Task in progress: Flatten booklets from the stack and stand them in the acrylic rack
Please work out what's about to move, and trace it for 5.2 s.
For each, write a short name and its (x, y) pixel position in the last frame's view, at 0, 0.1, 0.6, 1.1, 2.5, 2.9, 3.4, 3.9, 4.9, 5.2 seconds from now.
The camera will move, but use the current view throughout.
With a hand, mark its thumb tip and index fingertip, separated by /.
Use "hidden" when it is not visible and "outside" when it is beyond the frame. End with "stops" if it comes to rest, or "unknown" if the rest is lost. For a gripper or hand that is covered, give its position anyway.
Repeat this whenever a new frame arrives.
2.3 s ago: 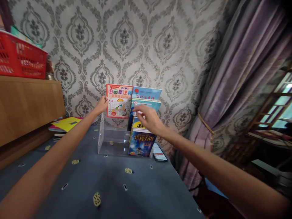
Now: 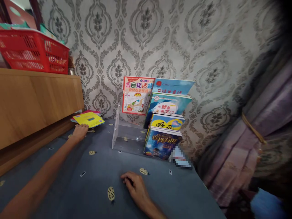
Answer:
yellow booklet with red stripe: (89, 119) (89, 120) (88, 133) hidden (118, 189) (146, 192) (147, 191) (149, 189) stops
left hand: (85, 130)/(88, 129) (84, 131)/(88, 129) (75, 152)/(84, 146) unknown
right hand: (125, 179)/(119, 180) (125, 179)/(119, 180) (125, 180)/(119, 180) (125, 180)/(118, 180) (113, 205)/(111, 200) (116, 214)/(115, 200) outside/(117, 198) (122, 199)/(119, 186) (132, 179)/(132, 165) (147, 181)/(145, 168)

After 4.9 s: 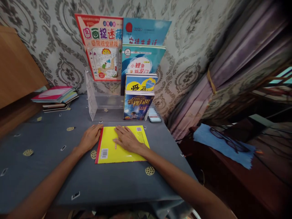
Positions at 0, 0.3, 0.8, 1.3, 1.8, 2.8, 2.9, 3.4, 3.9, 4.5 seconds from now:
left hand: (100, 130)/(104, 127) (100, 130)/(104, 127) (103, 131)/(105, 130) (114, 133)/(116, 130) (137, 135)/(140, 131) (145, 156)/(148, 151) (139, 147)/(142, 143) (103, 132)/(108, 129) (91, 149)/(102, 144) (86, 170)/(100, 164)
right hand: (113, 140)/(113, 129) (126, 138)/(125, 129) (141, 129)/(136, 127) (144, 126)/(139, 125) (145, 125)/(139, 124) (141, 132)/(136, 128) (140, 132)/(136, 128) (140, 133)/(135, 129) stops

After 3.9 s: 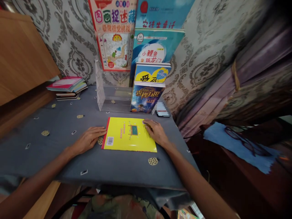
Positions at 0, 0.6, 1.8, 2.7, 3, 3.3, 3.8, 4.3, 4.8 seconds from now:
yellow booklet with red stripe: (129, 133) (129, 134) (129, 133) (127, 135) (130, 143) (125, 137) (127, 134) (129, 137) (130, 137)
left hand: (98, 136)/(108, 133) (93, 153)/(106, 149) (142, 152)/(146, 146) (135, 146)/(138, 148) (131, 133)/(130, 141) (123, 119)/(123, 124) (113, 113)/(112, 115) (113, 121)/(116, 120) (115, 118)/(119, 118)
right hand: (146, 126)/(141, 122) (146, 126)/(140, 123) (145, 129)/(141, 123) (150, 149)/(146, 144) (153, 146)/(151, 142) (154, 132)/(151, 121) (144, 130)/(139, 124) (139, 132)/(141, 129) (144, 127)/(143, 121)

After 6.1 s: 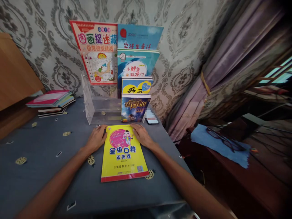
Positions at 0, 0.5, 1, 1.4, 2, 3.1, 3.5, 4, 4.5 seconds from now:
left hand: (106, 133)/(108, 128) (109, 133)/(113, 132) (126, 132)/(131, 130) (131, 142)/(141, 141) (146, 181)/(147, 163) (138, 190)/(149, 184) (114, 137)/(117, 132) (111, 134)/(115, 131) (107, 131)/(111, 126)
right hand: (133, 130)/(128, 126) (135, 128)/(130, 123) (136, 124)/(132, 120) (135, 125)/(131, 120) (134, 126)/(131, 122) (132, 131)/(129, 124) (131, 133)/(129, 126) (134, 156)/(128, 144) (118, 142)/(116, 133)

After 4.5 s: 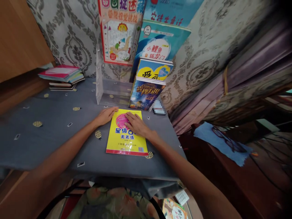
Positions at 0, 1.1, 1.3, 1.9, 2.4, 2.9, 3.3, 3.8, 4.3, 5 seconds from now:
left hand: (115, 112)/(119, 108) (116, 113)/(118, 108) (116, 116)/(119, 109) (117, 116)/(119, 110) (117, 116)/(119, 110) (110, 140)/(115, 130) (107, 153)/(116, 146) (117, 132)/(121, 126) (136, 123)/(140, 121) (134, 117)/(136, 115)
right hand: (124, 124)/(123, 116) (95, 168)/(93, 148) (98, 169)/(98, 147) (130, 167)/(133, 146) (138, 167)/(141, 149) stops

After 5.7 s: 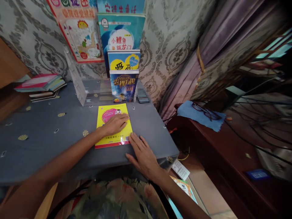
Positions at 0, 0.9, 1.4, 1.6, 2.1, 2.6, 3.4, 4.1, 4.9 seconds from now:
yellow booklet with red stripe: (114, 125) (112, 125) (114, 124) (114, 124) (114, 124) (112, 124) (97, 125) stops
left hand: (126, 123)/(130, 119) (91, 155)/(100, 149) (102, 123)/(102, 118) (103, 119)/(102, 112) (102, 115)/(102, 111) (100, 112)/(101, 110) (120, 132)/(119, 128) (116, 127)/(118, 129) (115, 126)/(116, 129)
right hand: (128, 152)/(127, 136) (131, 148)/(125, 140) (122, 119)/(121, 114) (121, 115)/(121, 110) (122, 116)/(121, 111) (123, 115)/(123, 107) (124, 115)/(120, 115) (123, 115)/(119, 115) (122, 114)/(119, 117)

